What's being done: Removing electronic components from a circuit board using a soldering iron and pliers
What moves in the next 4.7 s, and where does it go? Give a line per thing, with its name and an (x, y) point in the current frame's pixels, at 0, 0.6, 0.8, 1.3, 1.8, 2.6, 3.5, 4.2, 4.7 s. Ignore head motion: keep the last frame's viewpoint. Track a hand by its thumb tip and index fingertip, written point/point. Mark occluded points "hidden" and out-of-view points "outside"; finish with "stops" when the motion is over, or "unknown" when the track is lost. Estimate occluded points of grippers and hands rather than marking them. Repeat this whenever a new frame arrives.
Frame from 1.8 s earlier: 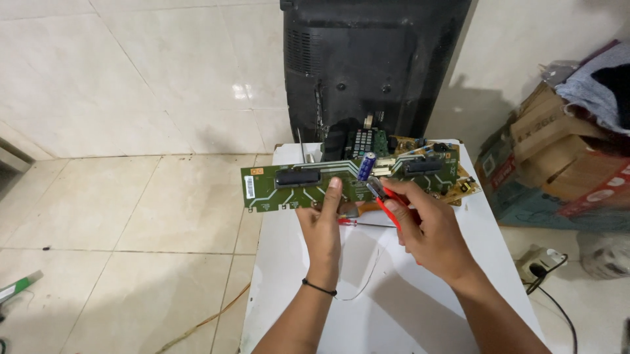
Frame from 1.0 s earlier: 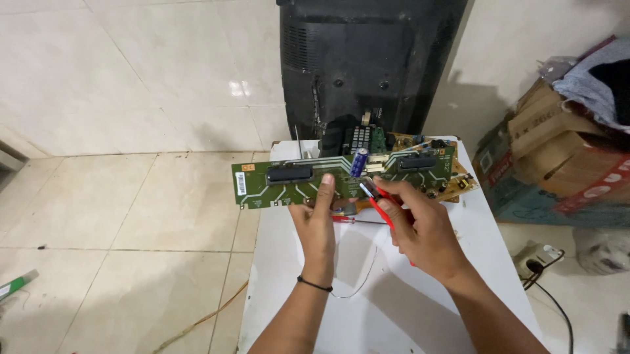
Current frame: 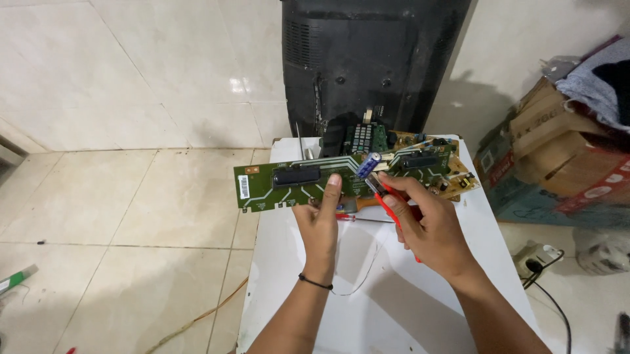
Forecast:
long green circuit board: (346, 180) (343, 180) (346, 179) (346, 180) (351, 213) (346, 231) (350, 235) stops
red-handled pliers: (392, 206) (396, 200) (402, 210) (409, 211) (417, 198) (400, 224) (398, 229) stops
left hand: (344, 168)/(323, 213) (340, 173)/(322, 214) (334, 177)/(329, 213) (336, 169)/(337, 196) (334, 163)/(319, 166) (357, 182)/(341, 182) (360, 188)/(345, 188) (358, 188)/(349, 187) (358, 190)/(352, 188)
right hand: (391, 199)/(380, 182) (392, 195)/(386, 179) (400, 196)/(390, 177) (395, 199)/(389, 176) (401, 198)/(396, 183) (384, 227)/(389, 231) (381, 232)/(381, 228) stops

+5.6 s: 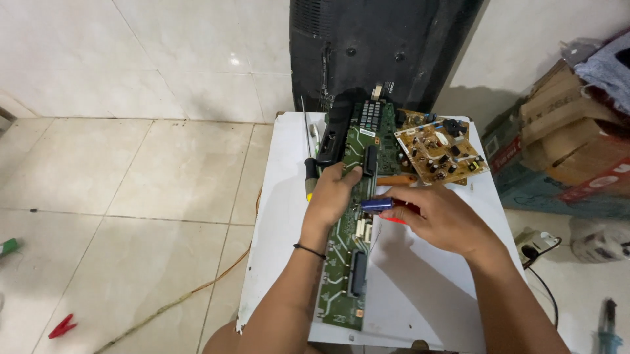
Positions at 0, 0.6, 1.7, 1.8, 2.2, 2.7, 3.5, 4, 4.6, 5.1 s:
long green circuit board: (352, 212) (354, 212) (352, 209) (353, 211) (358, 204) (369, 200) (374, 173) (360, 171) (362, 177) (362, 184)
red-handled pliers: (404, 210) (405, 210) (411, 201) (411, 203) (423, 204) (423, 200) (433, 194) (416, 194) (414, 195) (409, 202)
left hand: (362, 165)/(352, 164) (360, 165)/(352, 163) (361, 162)/(351, 162) (361, 162)/(351, 161) (357, 156)/(340, 157) (367, 185)/(355, 146) (368, 167)/(363, 135) (357, 160)/(349, 134) (356, 166)/(352, 138) (360, 171)/(353, 146)
right hand: (384, 210)/(383, 212) (388, 209)/(384, 209) (394, 201)/(390, 198) (393, 203)/(390, 199) (395, 183)/(392, 176) (390, 198)/(393, 188) (417, 159)/(405, 159) (397, 189)/(393, 179) (396, 191)/(392, 185) (394, 199)/(390, 199)

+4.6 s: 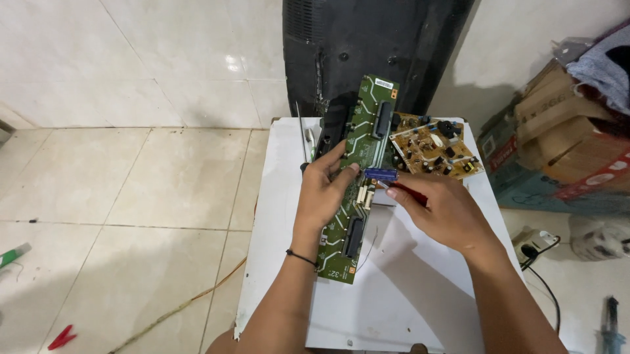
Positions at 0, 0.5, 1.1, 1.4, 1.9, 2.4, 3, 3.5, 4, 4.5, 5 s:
left hand: (352, 168)/(348, 141) (356, 173)/(350, 148) stops
right hand: (392, 191)/(388, 186) (390, 200)/(387, 199) (388, 199)/(396, 207) (392, 201)/(399, 210) (390, 200)/(393, 204) (393, 199)/(400, 210) (392, 201)/(390, 200) (394, 199)/(390, 194) (393, 202)/(396, 208) (393, 199)/(397, 204) (393, 202)/(399, 210)

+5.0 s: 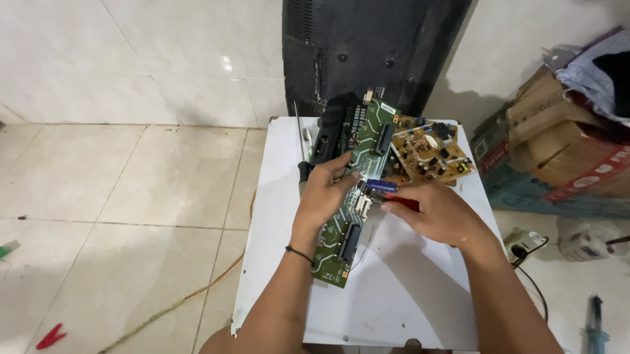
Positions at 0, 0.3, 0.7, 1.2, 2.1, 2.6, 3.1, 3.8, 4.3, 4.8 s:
red-handled pliers: (405, 204) (409, 192) (409, 194) (402, 202) (404, 200) (408, 186) (404, 199) (401, 211) (405, 207) (405, 203)
left hand: (356, 174)/(350, 152) (356, 174)/(350, 152) (355, 172)/(350, 151) (355, 173)/(349, 152) (354, 172)/(349, 150) (346, 165)/(343, 143) (350, 167)/(348, 148) (347, 164)/(347, 143) (352, 166)/(347, 146) (353, 167)/(349, 147)
right hand: (390, 203)/(396, 211) (387, 200)/(396, 210) (390, 202)/(393, 212) (389, 198)/(394, 207) (388, 204)/(388, 202) (401, 187)/(391, 177) (401, 184)/(386, 176) (394, 198)/(377, 190) (399, 193)/(384, 180) (404, 193)/(388, 179)

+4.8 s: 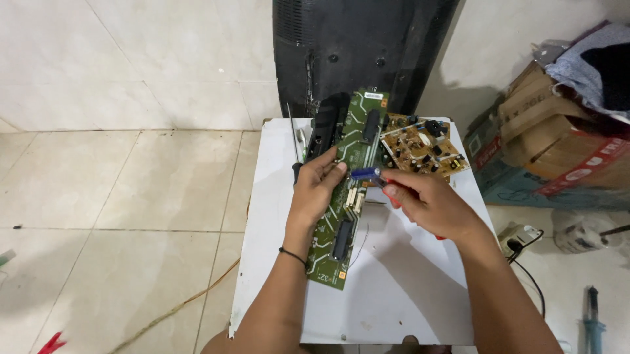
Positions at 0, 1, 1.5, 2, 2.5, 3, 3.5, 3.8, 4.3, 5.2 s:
long green circuit board: (348, 186) (348, 184) (344, 183) (355, 180) (354, 179) (357, 182) (364, 194) (350, 216) (343, 220) (345, 222)
red-handled pliers: (398, 199) (397, 198) (402, 191) (418, 192) (412, 189) (412, 187) (410, 188) (396, 200) (400, 200) (400, 189)
left hand: (346, 165)/(341, 145) (342, 162)/(339, 141) (339, 164)/(334, 144) (347, 161)/(342, 141) (347, 159)/(344, 135) (353, 159)/(349, 142) (359, 160)/(356, 156) (368, 154)/(346, 146) (359, 160)/(343, 147) (370, 163)/(355, 152)
right hand: (397, 189)/(380, 176) (390, 192)/(372, 180) (395, 168)/(387, 159) (390, 178)/(389, 169) (382, 179)/(384, 165) (388, 174)/(387, 159) (383, 173)/(387, 165) (370, 197)/(375, 187) (388, 169)/(374, 167) (387, 173)/(383, 186)

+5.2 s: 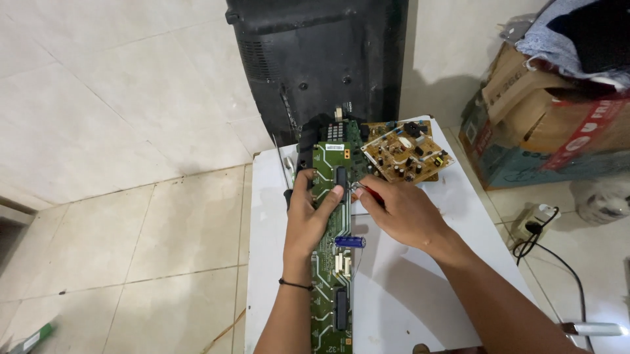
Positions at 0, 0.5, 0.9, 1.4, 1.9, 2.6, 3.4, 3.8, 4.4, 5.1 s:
long green circuit board: (331, 245) (330, 246) (330, 246) (329, 244) (330, 243) (338, 256) (330, 266) stops
red-handled pliers: (379, 203) (379, 202) (373, 201) (371, 203) (371, 191) (387, 205) (377, 195) (376, 198) (374, 199) (382, 198)
left hand: (342, 185)/(329, 175) (340, 184)/(326, 174) (335, 183)/(324, 175) (334, 183)/(326, 176) (332, 184)/(322, 174) (356, 192)/(336, 179) (334, 181)/(322, 176) (340, 182)/(319, 173) (337, 184)/(319, 174) (333, 184)/(327, 178)
right hand: (362, 190)/(363, 202) (363, 194)/(362, 207) (363, 195)/(362, 203) (362, 196)/(360, 201) (363, 192)/(364, 193) (373, 174)/(365, 183) (365, 189)/(364, 196) (366, 192)/(366, 201) (364, 194)/(363, 201) (371, 195)/(365, 192)

